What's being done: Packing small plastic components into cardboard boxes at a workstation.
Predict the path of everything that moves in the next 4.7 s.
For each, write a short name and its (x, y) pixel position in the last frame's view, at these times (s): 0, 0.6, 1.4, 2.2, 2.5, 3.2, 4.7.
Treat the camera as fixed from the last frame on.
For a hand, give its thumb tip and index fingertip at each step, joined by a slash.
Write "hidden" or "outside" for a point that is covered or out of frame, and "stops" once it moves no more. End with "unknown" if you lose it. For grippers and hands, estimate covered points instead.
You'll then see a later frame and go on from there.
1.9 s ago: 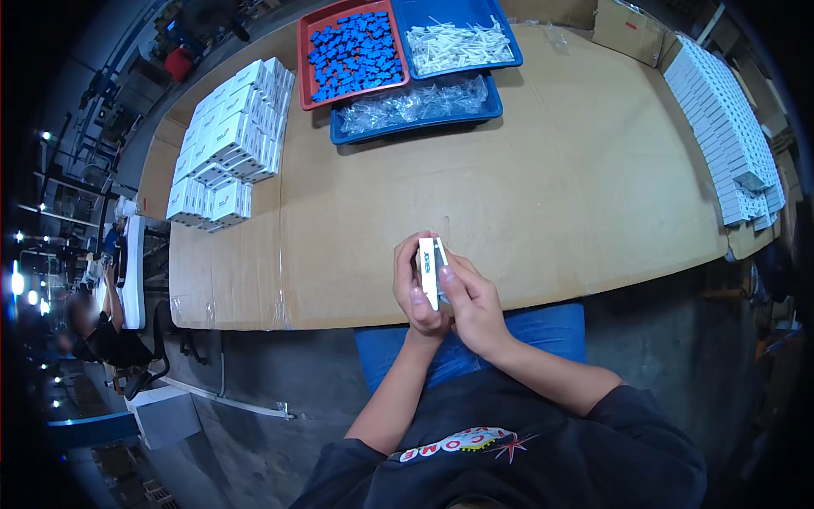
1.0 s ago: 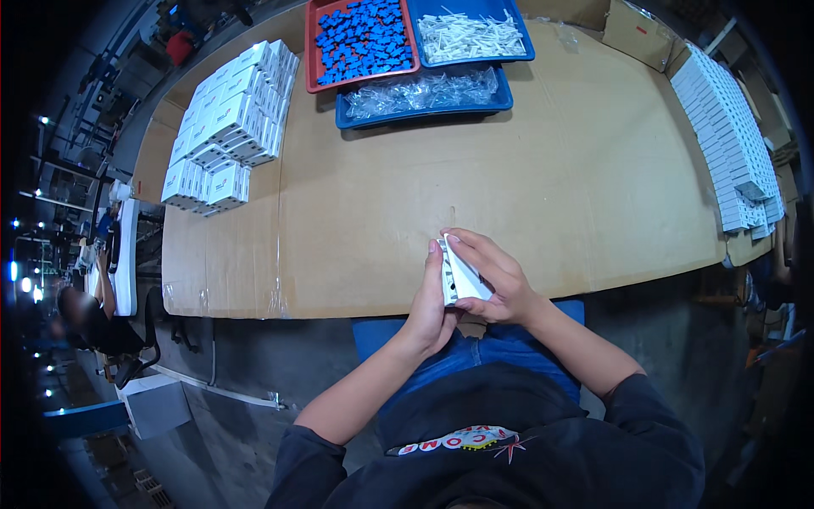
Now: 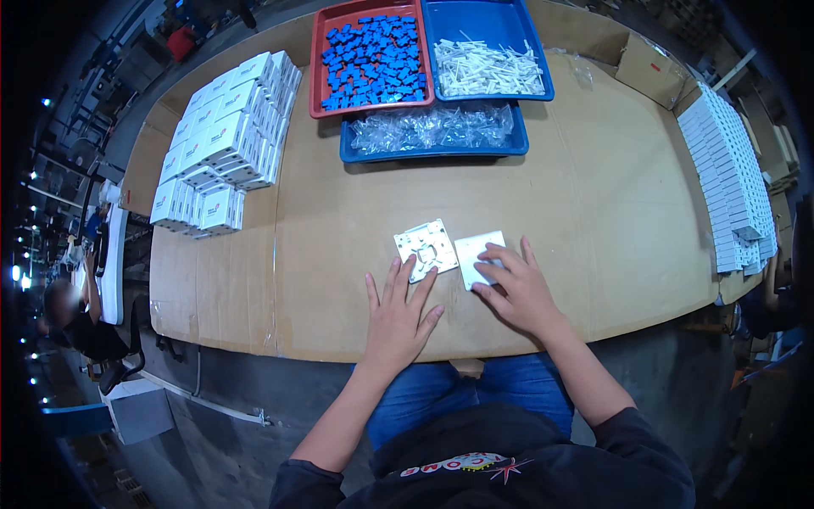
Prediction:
flat white square cover: (482, 260) (482, 242) stops
small clear zip bag: hidden hidden (471, 271) (467, 287) (460, 288) (442, 296) (450, 284)
left hand: (440, 308)/(433, 271) (444, 292)/(431, 263) (457, 261)/(463, 265) (446, 280)/(459, 283) (436, 283)/(447, 281) (433, 278)/(438, 274) (447, 298)/(441, 296)
right hand: (480, 289)/(481, 270) (451, 135)/(458, 124) (488, 262)/(487, 238) (488, 264)/(478, 265) (480, 269)/(473, 274) (488, 283)/(486, 291) (463, 295)/(468, 290)

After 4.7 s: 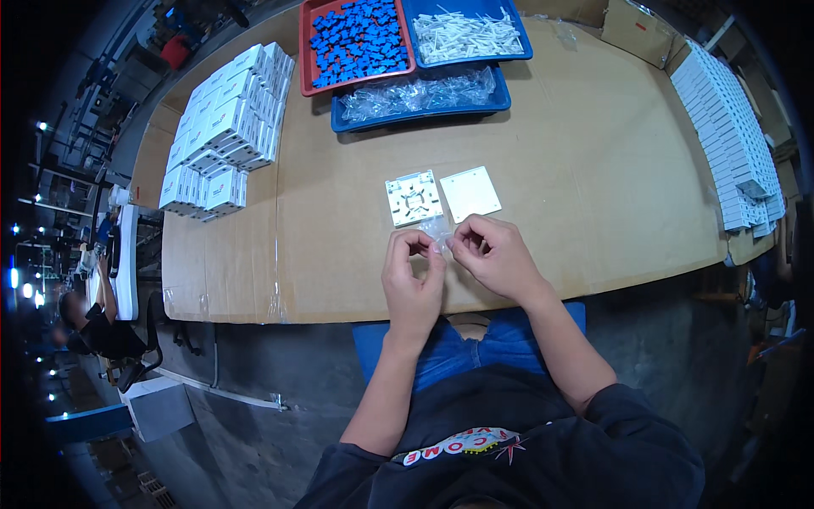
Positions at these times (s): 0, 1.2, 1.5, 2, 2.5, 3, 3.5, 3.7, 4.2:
small clear zip bag: (438, 233) (439, 242) (438, 254) (439, 259) (452, 262) (448, 262) (434, 257) (439, 261) (444, 263)
left hand: (435, 246)/(430, 244) (429, 245)/(402, 217) (460, 265)/(444, 230) (461, 262)/(446, 236) (448, 248)/(466, 250) (434, 240)/(465, 250) (417, 239)/(448, 249) (420, 242)/(454, 253) (425, 246)/(460, 258)
right hand: (452, 244)/(457, 240) (458, 238)/(451, 241) (454, 245)/(448, 244) (466, 228)/(449, 226) (473, 225)/(444, 226) (476, 181)/(469, 193) (442, 25)/(443, 24) (435, 24)/(434, 23) (434, 24)/(433, 22)

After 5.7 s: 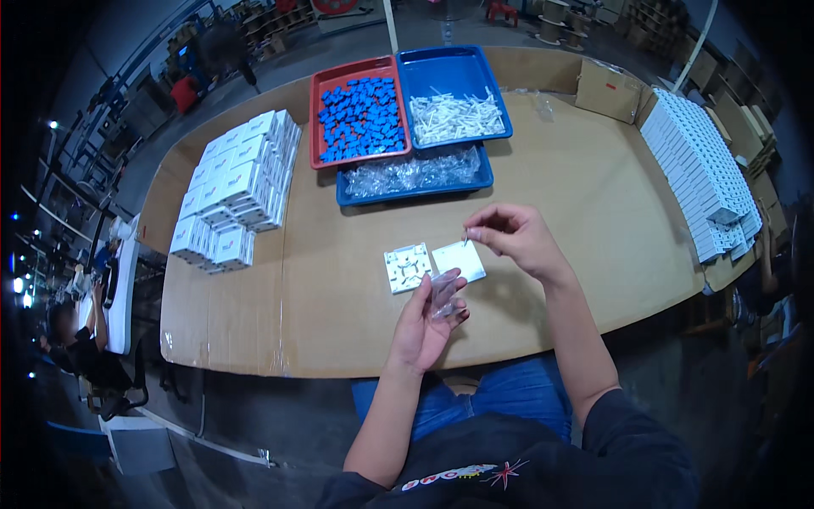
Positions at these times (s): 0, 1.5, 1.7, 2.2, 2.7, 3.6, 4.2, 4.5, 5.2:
small clear zip bag: (444, 294) (459, 311) (459, 322) (435, 319) (418, 280) (454, 302) (453, 305) (452, 307) (436, 291)
white plastic wall plug: hidden hidden hidden hidden (453, 123) (461, 284) (456, 282) (451, 319) (431, 304)
left hand: (417, 277)/(452, 272) (442, 290)/(476, 294) (443, 304)/(474, 306) (422, 305)/(453, 306) (397, 270)/(430, 264) (436, 283)/(466, 280) (437, 286)/(469, 285) (437, 288)/(463, 287) (419, 277)/(448, 273)
right hand: (472, 232)/(467, 225) (477, 192)/(475, 197) (464, 124)/(459, 122) (453, 96)/(449, 96) (453, 121)/(449, 121) (473, 278)/(470, 267) (464, 283)/(455, 295) (446, 297)/(444, 310) (450, 141)/(447, 139)

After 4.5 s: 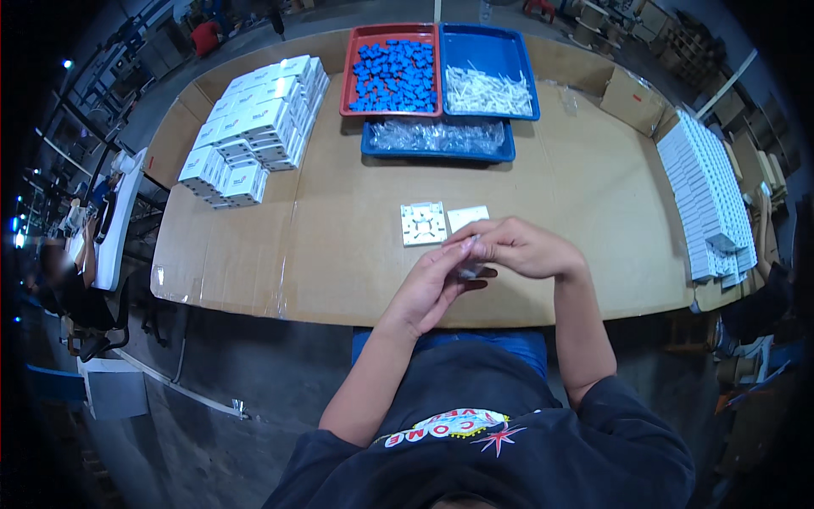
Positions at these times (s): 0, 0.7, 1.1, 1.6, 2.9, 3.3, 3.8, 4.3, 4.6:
small clear zip bag: (469, 262) (452, 247) (446, 245) (446, 250) (473, 279) (473, 269) (459, 259) (451, 261) (445, 254)
white plastic wall plug: (467, 274) (446, 259) (441, 256) (443, 260) (466, 290) hidden hidden hidden hidden
small metal screw: hidden hidden hidden (475, 67) (486, 264) hidden hidden hidden hidden
left hand: (459, 241)/(482, 245) (439, 231)/(466, 232) (430, 229)/(460, 234) (429, 234)/(458, 236) (461, 261)/(483, 264) (460, 252)/(481, 256) (449, 243)/(471, 245) (437, 245)/(464, 251) (432, 238)/(461, 244)
right hand: (471, 248)/(463, 263) (483, 113)/(480, 111) (474, 82)/(471, 82) (480, 74)/(477, 73) (489, 261)/(486, 259) (485, 254)/(476, 260) (465, 239)/(454, 250) (492, 111)/(490, 107) (482, 90)/(482, 86)

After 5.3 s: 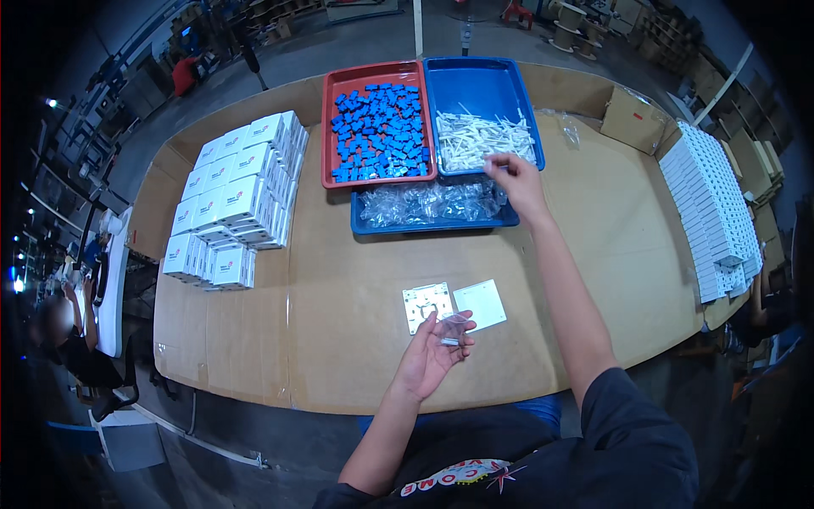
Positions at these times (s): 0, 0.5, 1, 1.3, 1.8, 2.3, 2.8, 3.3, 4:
small clear zip bag: (453, 331) (456, 342) (473, 365) (476, 365) (476, 357) (464, 353) (454, 343) (464, 351) (461, 358)
white plastic wall plug: (488, 159) (472, 317) (481, 356) hidden hidden hidden hidden hidden hidden
thin white plastic piece: hidden hidden hidden hidden hidden hidden hidden (507, 130) (537, 174)
left hand: (433, 315)/(466, 314) (440, 330)/(467, 325) (462, 352)/(484, 347) (462, 353)/(485, 344) (468, 362)/(488, 338) (452, 336)/(477, 332) (445, 333)/(466, 326) (449, 337)/(473, 334) (447, 344)/(473, 337)
right hand: (487, 168)/(487, 162) (479, 313)/(474, 303) (488, 357)/(481, 351) (485, 358)/(474, 359) (482, 354)/(472, 351) (471, 341)/(455, 344) (501, 195)/(496, 193) (509, 137)/(507, 134) (536, 192)/(530, 187)

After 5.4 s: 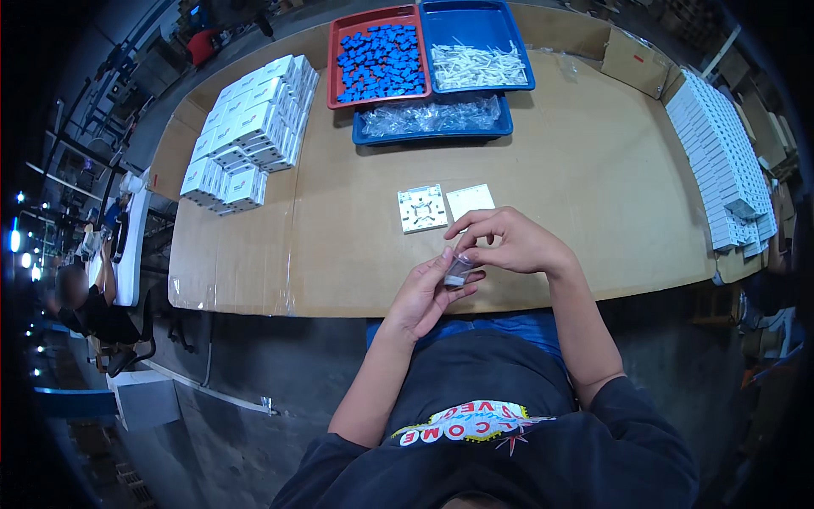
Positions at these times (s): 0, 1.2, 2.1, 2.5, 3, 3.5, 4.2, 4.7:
small clear zip bag: (459, 268) (446, 246) (451, 247) (450, 244) (444, 244) (441, 249) stops
left hand: (441, 248)/(466, 252) (433, 239)/(434, 236) (439, 244)/(439, 240) (436, 245)/(436, 240) (430, 245)/(430, 240) (429, 247)/(426, 240) (431, 250)/(429, 247) (433, 247)/(431, 245)
right hand: (466, 256)/(461, 255) (453, 231)/(452, 207) (463, 236)/(461, 231) (460, 234)/(457, 231) (455, 233)/(452, 230) (444, 240)/(443, 236) stops

